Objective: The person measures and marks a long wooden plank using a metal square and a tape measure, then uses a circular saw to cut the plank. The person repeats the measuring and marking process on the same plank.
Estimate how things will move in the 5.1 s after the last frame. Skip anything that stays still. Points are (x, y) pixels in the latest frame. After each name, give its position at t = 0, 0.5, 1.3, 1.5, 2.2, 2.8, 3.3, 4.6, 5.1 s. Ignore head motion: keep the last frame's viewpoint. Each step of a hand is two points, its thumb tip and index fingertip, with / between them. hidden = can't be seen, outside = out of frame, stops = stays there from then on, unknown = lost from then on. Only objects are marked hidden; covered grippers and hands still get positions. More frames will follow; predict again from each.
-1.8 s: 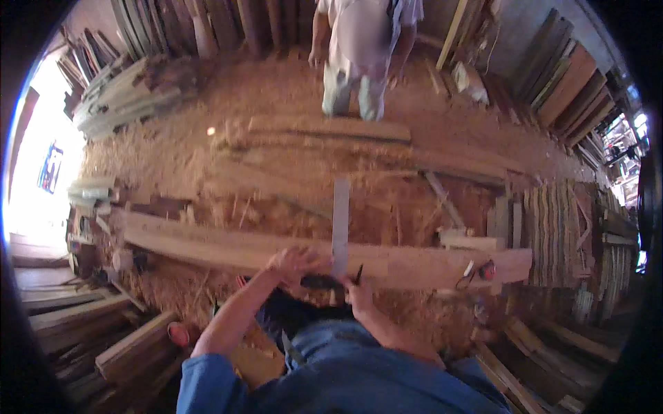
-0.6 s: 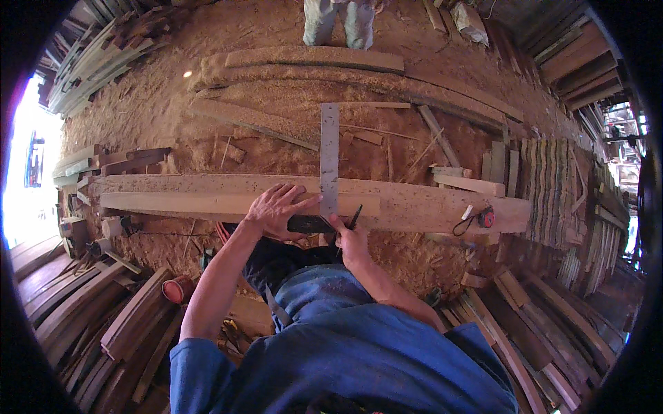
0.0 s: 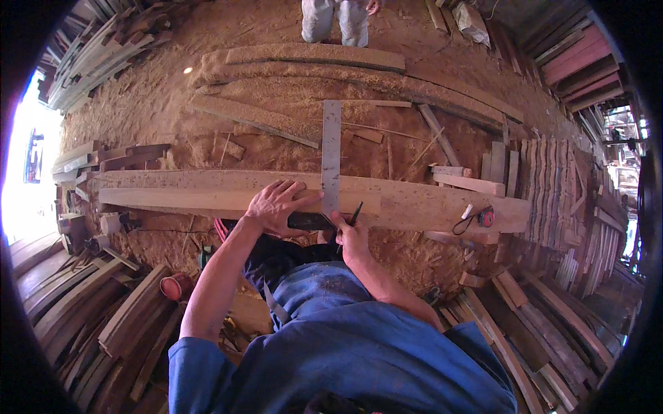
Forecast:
metal try square with black handle: (330, 168) (330, 168) (331, 169) (331, 168) (331, 168) (331, 168) (331, 168) (288, 208) (291, 208)
black pen: (353, 216) (354, 216) (381, 229) (370, 214) (355, 212) (364, 207) (360, 236) (400, 240) (393, 236)
left hand: (303, 233)/(320, 194) (303, 234)/(321, 192) (301, 233)/(320, 195) (304, 233)/(320, 195) (303, 235)/(320, 196) (303, 237)/(320, 196) (302, 234)/(323, 193) (241, 206)/(223, 207) (255, 211)/(226, 201)
right hand: (334, 212)/(334, 217) (334, 212)/(335, 218) (371, 216)/(361, 223) (367, 207)/(360, 210) (346, 206)/(353, 209) (355, 197)/(361, 201) (349, 227)/(356, 230) (387, 224)/(385, 214) (378, 214)/(378, 204)

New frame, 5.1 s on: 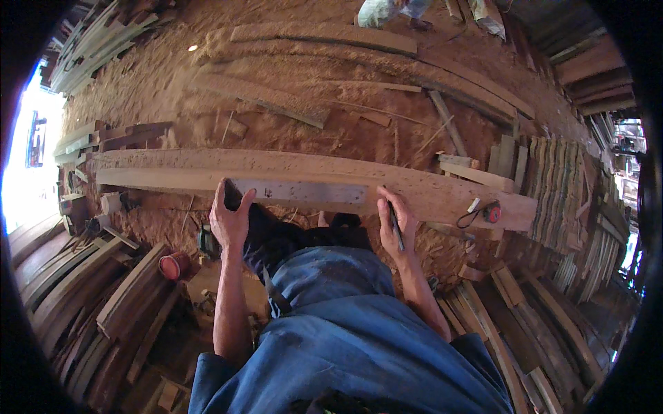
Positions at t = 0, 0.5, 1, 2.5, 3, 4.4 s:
black pen: (396, 226) (384, 226) (379, 223) stops
right hand: (381, 201)/(381, 191) (368, 208)/(371, 193) (366, 207)/(366, 192) (364, 203)/(366, 194) (365, 207)/(368, 201) (364, 208)/(366, 202)

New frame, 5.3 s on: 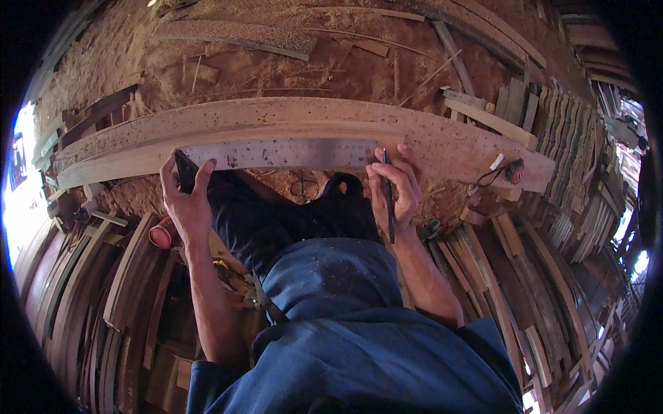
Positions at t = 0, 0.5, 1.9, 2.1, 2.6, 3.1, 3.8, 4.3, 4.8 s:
black pen: (390, 198) (389, 198) (410, 144) (408, 124) (403, 134) stops
right hand: (370, 171)/(374, 165) (371, 170)/(373, 166) (365, 130)/(368, 125) (362, 115)/(379, 127) (356, 116)/(379, 133) stops

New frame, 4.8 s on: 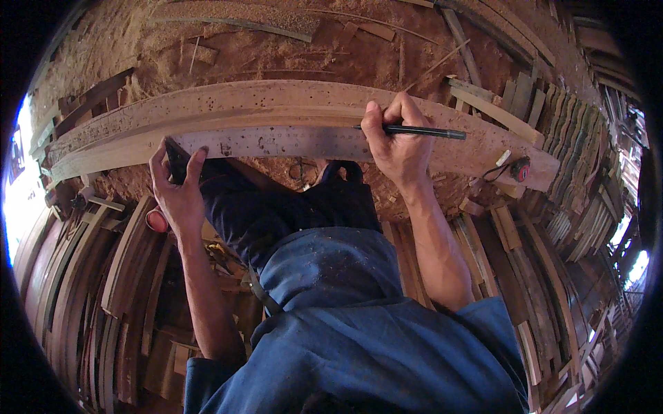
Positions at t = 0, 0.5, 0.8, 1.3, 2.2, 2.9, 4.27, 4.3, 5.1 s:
black pen: (412, 130) (411, 130) (412, 130) (412, 130) (412, 130) (430, 135) (437, 155) (437, 154) (436, 136)
right hand: (363, 105)/(388, 125) (365, 105)/(389, 125) (366, 105)/(390, 126) (365, 105)/(389, 124) (366, 105)/(390, 125) (396, 105)/(410, 123) (406, 123)/(418, 147) (406, 122)/(418, 147) (399, 108)/(413, 131)

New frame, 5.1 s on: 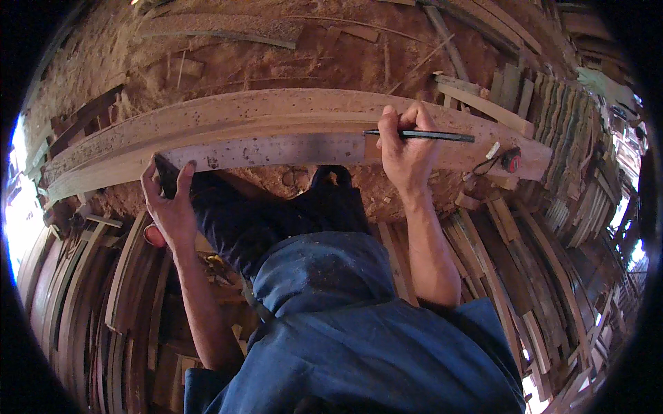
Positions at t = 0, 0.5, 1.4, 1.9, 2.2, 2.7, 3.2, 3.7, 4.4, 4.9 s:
black pen: (420, 135) (419, 133) (418, 133) (418, 134) (417, 134) (418, 134) (420, 135) (419, 138) (416, 145) (424, 157)
right hand: (380, 109)/(396, 131) (380, 108)/(397, 132) (379, 110)/(395, 133) (379, 110)/(395, 133) (378, 110)/(396, 131) (379, 111)/(396, 132) (384, 109)/(397, 131) (387, 107)/(397, 130) (381, 119)/(394, 140) (402, 128)/(405, 144)

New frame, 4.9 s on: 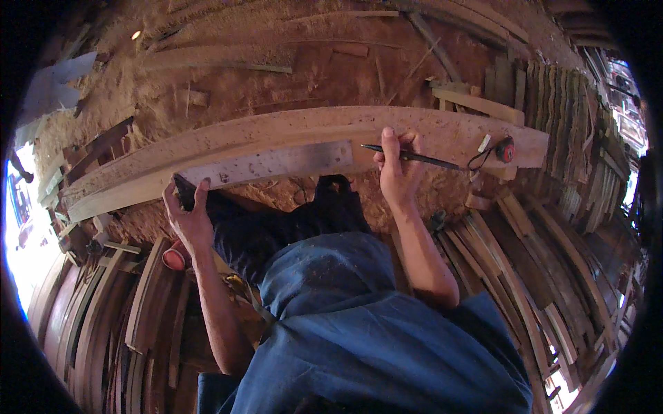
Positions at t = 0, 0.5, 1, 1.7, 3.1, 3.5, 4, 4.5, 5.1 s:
metal try square with black handle: (257, 166) (254, 190) (206, 131) (291, 116) (303, 101) stops
black pen: (410, 156) (450, 218) (399, 196) (342, 173) (349, 163) stops
left hand: (203, 180)/(175, 181) (195, 211)/(180, 203) (198, 183)/(190, 176) (300, 210)/(294, 169) (285, 196)/(300, 142) stops
right hand: (386, 132)/(392, 147) (441, 195)/(417, 205) unknown

